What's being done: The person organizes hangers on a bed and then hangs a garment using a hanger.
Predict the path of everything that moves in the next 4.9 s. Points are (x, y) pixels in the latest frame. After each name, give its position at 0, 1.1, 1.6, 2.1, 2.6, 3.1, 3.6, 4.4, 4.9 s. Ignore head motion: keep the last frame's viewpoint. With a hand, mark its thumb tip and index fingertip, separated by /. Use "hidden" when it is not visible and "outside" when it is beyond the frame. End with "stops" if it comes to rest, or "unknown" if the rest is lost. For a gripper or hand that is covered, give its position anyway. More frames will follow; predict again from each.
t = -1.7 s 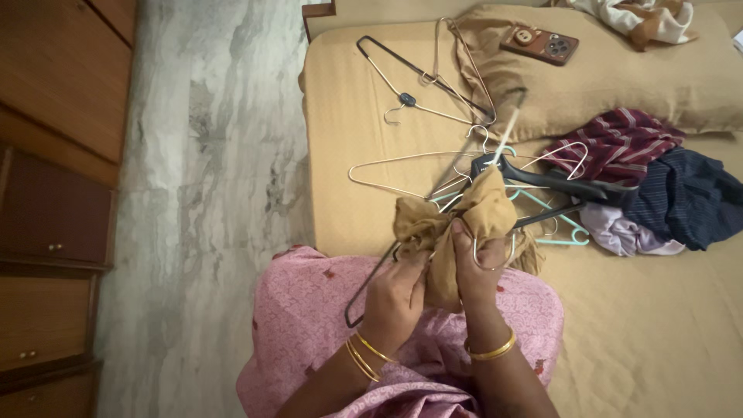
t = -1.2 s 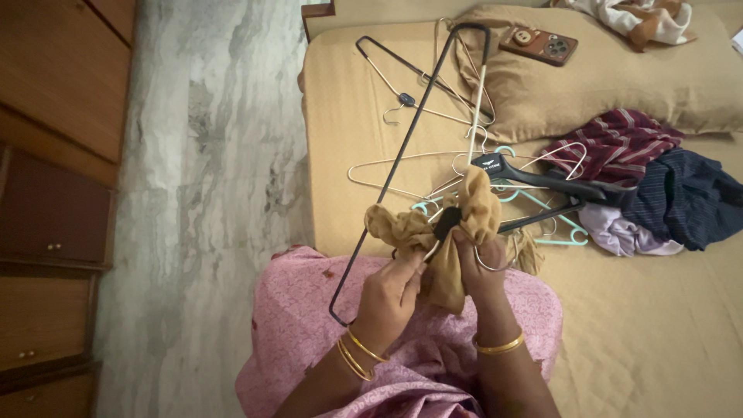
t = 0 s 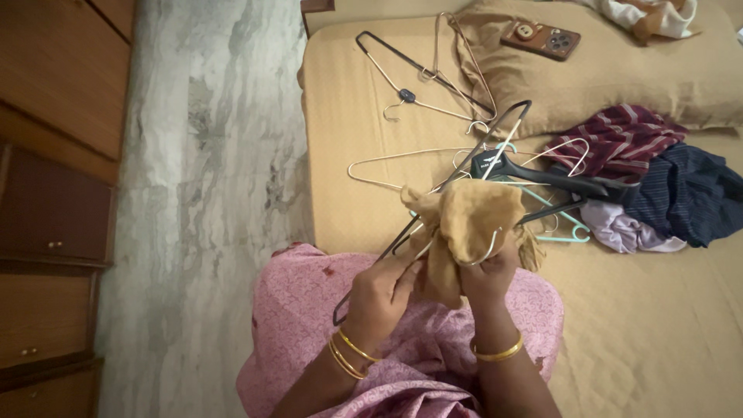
tan cloth: (467, 230) (526, 185) (540, 200) (431, 278) (464, 234) (449, 236) (461, 236) (446, 243) (448, 242)
black and silver metal hanger: (441, 215) (425, 245) (432, 235) (368, 158) (392, 186) (436, 206) (437, 211) (436, 221) (426, 212)
left hand: (415, 267)/(416, 250) (376, 288)/(388, 264) (375, 262)/(380, 245) (375, 182)/(377, 159) (401, 219)/(409, 204) (426, 253)/(429, 239) (423, 244)/(426, 225) (419, 253)/(425, 236) (421, 251)/(426, 225)
right hand: (455, 239)/(470, 224) (548, 196)/(545, 174) (587, 180)/(574, 166) (392, 266)/(382, 262) (488, 228)/(504, 199) (451, 218)/(453, 203) (489, 201)/(492, 185) (449, 230)/(450, 215) (443, 226)/(450, 213)

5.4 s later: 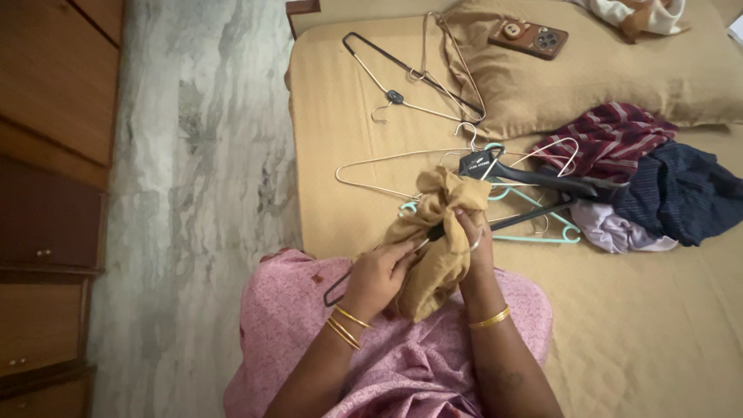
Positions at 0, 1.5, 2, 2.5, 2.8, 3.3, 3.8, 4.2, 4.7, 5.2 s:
tan cloth: (439, 242) (491, 213) (415, 242) (418, 255) (434, 249) (444, 230) (430, 235) (431, 234) (426, 231) (432, 235)
black and silver metal hanger: (424, 229) (377, 234) (403, 176) (331, 155) (374, 143) (442, 233) (432, 227) (430, 231) (414, 213) (428, 208)
left hand: (410, 256)/(415, 241) (353, 232)/(348, 226) (366, 205)/(373, 201) (328, 193)/(342, 198) (382, 219)/(379, 193) (407, 265)/(416, 251) (411, 255)/(411, 245) (430, 260)/(436, 234) (420, 257)/(426, 230) (425, 261)/(425, 242)
right hand: (459, 210)/(454, 198) (531, 203)/(560, 177) (397, 240)/(395, 224) (382, 255)/(378, 241) (390, 244)/(388, 231) (491, 197)/(475, 181) (461, 202)/(457, 189) (464, 202)/(457, 196) (438, 223)/(439, 210) (464, 205)/(458, 201)

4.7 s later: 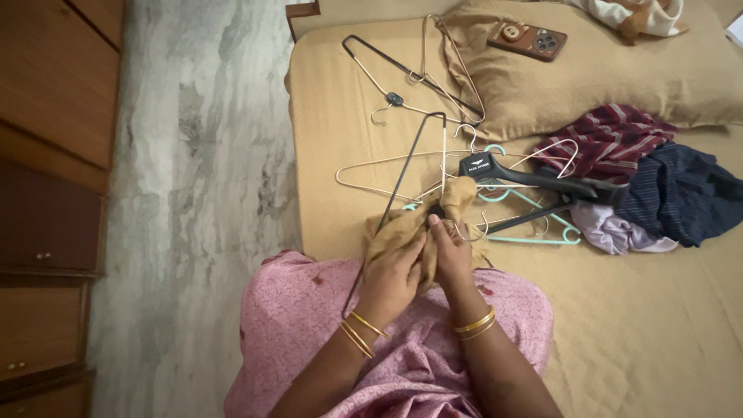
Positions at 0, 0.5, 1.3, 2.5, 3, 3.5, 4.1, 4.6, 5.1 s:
tan cloth: (424, 232) (430, 236) (438, 212) (429, 257) (403, 241) (415, 237) (457, 214) (412, 234) (435, 234)
black and silver metal hanger: (412, 215) (425, 210) (406, 235) (388, 141) (312, 137) (301, 205) (342, 216) (410, 242) (402, 250)
left hand: (417, 259)/(424, 232) (423, 263)/(423, 244) (362, 252)/(371, 243) (360, 207)/(366, 191) (341, 205)/(337, 186) (328, 201)/(280, 175) (337, 224)/(333, 208) (405, 257)/(406, 255) (398, 262)/(399, 245)
right hand: (436, 225)/(437, 212) (461, 206)/(456, 203) (439, 206)/(453, 197) (378, 250)/(377, 239) (393, 251)/(412, 222) (423, 243)/(420, 230) (461, 224)/(471, 193) (414, 235)/(417, 225) (456, 209)/(471, 194)

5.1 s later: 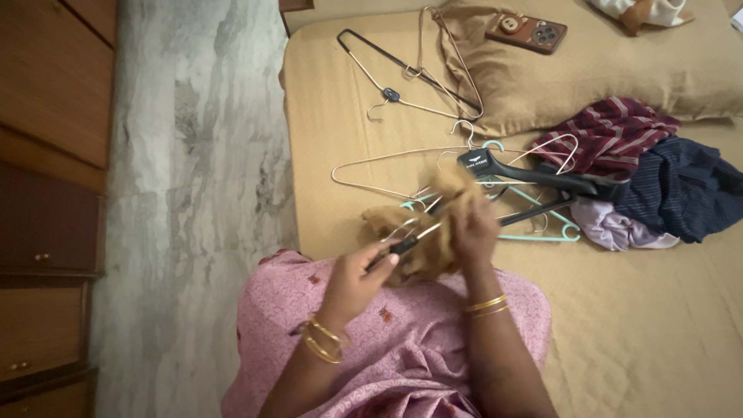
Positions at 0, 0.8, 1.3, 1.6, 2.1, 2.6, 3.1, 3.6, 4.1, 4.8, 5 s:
tan cloth: (432, 230) (447, 206) (379, 213) (392, 209) (413, 212) (447, 201) (471, 222) (386, 283) (394, 287) (485, 274) (493, 250)
black and silver metal hanger: (397, 246) (307, 213) (317, 208) (315, 212) (361, 248) (366, 240) (361, 242) (346, 182) (326, 181) (475, 201) (488, 226)
left hand: (393, 259)/(395, 241) (296, 221)/(289, 207) (308, 221)/(301, 204) (301, 218)/(295, 205) (375, 243)/(373, 230) (364, 247)/(362, 230) (335, 245)/(337, 231) (369, 210)/(356, 184) (323, 191)/(304, 171) (448, 189)/(448, 186) (465, 178)/(455, 185)
right hand: (453, 204)/(468, 189) (461, 207)/(476, 181) (386, 241)/(390, 180) (398, 226)/(403, 204) (392, 222)/(388, 191) (454, 189)/(462, 167) (485, 185)/(475, 166) (344, 271)/(328, 263) (359, 286)/(356, 282) (484, 249)/(489, 233) (492, 221)/(503, 207)

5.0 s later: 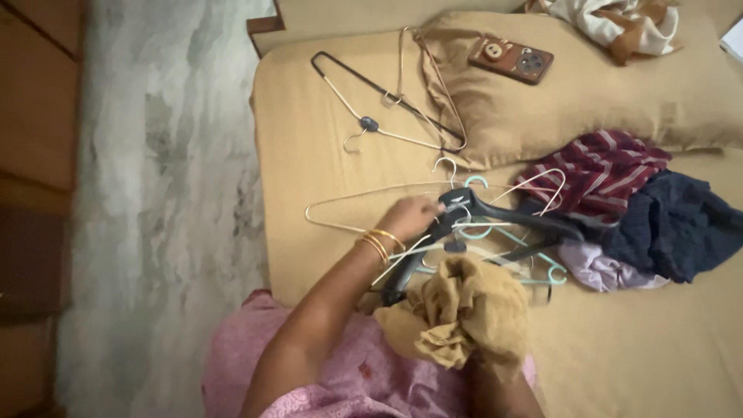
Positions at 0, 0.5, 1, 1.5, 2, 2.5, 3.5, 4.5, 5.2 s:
tan cloth: (459, 313) (469, 299) (453, 263) (416, 254) (416, 245) (428, 248) (371, 313) (380, 308) (401, 263)
copper wire hanger: (426, 88) (427, 91) (380, 38) (419, 218) (256, 255) (347, 309) (311, 221) (344, 238) (284, 307)
left hand: (442, 211)/(433, 217) (425, 122)/(427, 132) (389, 90)/(394, 80) (391, 291)/(391, 286) (272, 281)/(273, 261) (326, 312)/(329, 295) (320, 269)/(318, 246) (337, 299)/(324, 254) (291, 288)/(283, 287)
right hand: (459, 278)/(470, 265) (467, 263)/(467, 246) (445, 234)/(448, 215) (442, 224)/(423, 221) (409, 235)/(439, 210) (440, 228)/(460, 205) (344, 302)/(334, 289) (380, 255)/(367, 253) (403, 242)/(398, 229)

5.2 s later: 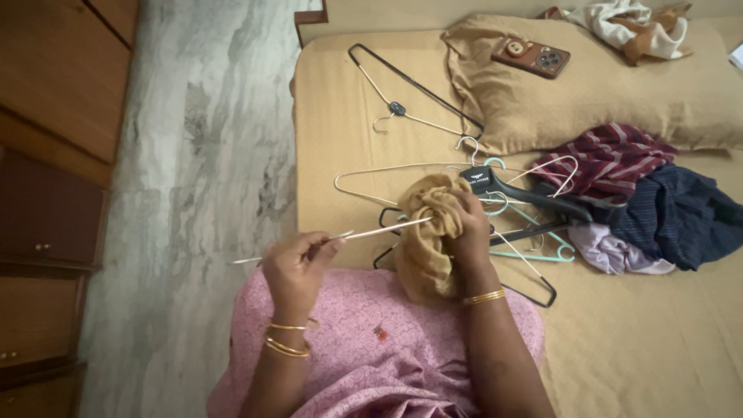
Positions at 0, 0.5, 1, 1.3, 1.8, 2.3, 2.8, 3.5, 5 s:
tan cloth: (432, 230) (404, 265) (416, 247) (404, 267) (413, 270) (411, 263) (403, 253) (463, 226) (501, 245)
copper wire hanger: (348, 237) (379, 226) (306, 190) (355, 217) (370, 217) (352, 209) (385, 241) (376, 241) (374, 180)
left hand: (339, 239)/(330, 239) (383, 236)/(391, 228) (314, 217)/(312, 198) (373, 251)/(376, 238) (392, 255)/(395, 227) (372, 237)/(373, 217) (378, 252)/(385, 230) (336, 243)/(339, 228) (367, 186)/(373, 184)
right hand: (434, 211)/(431, 199) (402, 236)/(386, 232) (411, 237)/(400, 224) (397, 239)/(398, 220) (419, 227)/(407, 228) (419, 235)/(405, 225) (390, 257)/(395, 223) (482, 198)/(492, 183) (502, 237)/(504, 216)

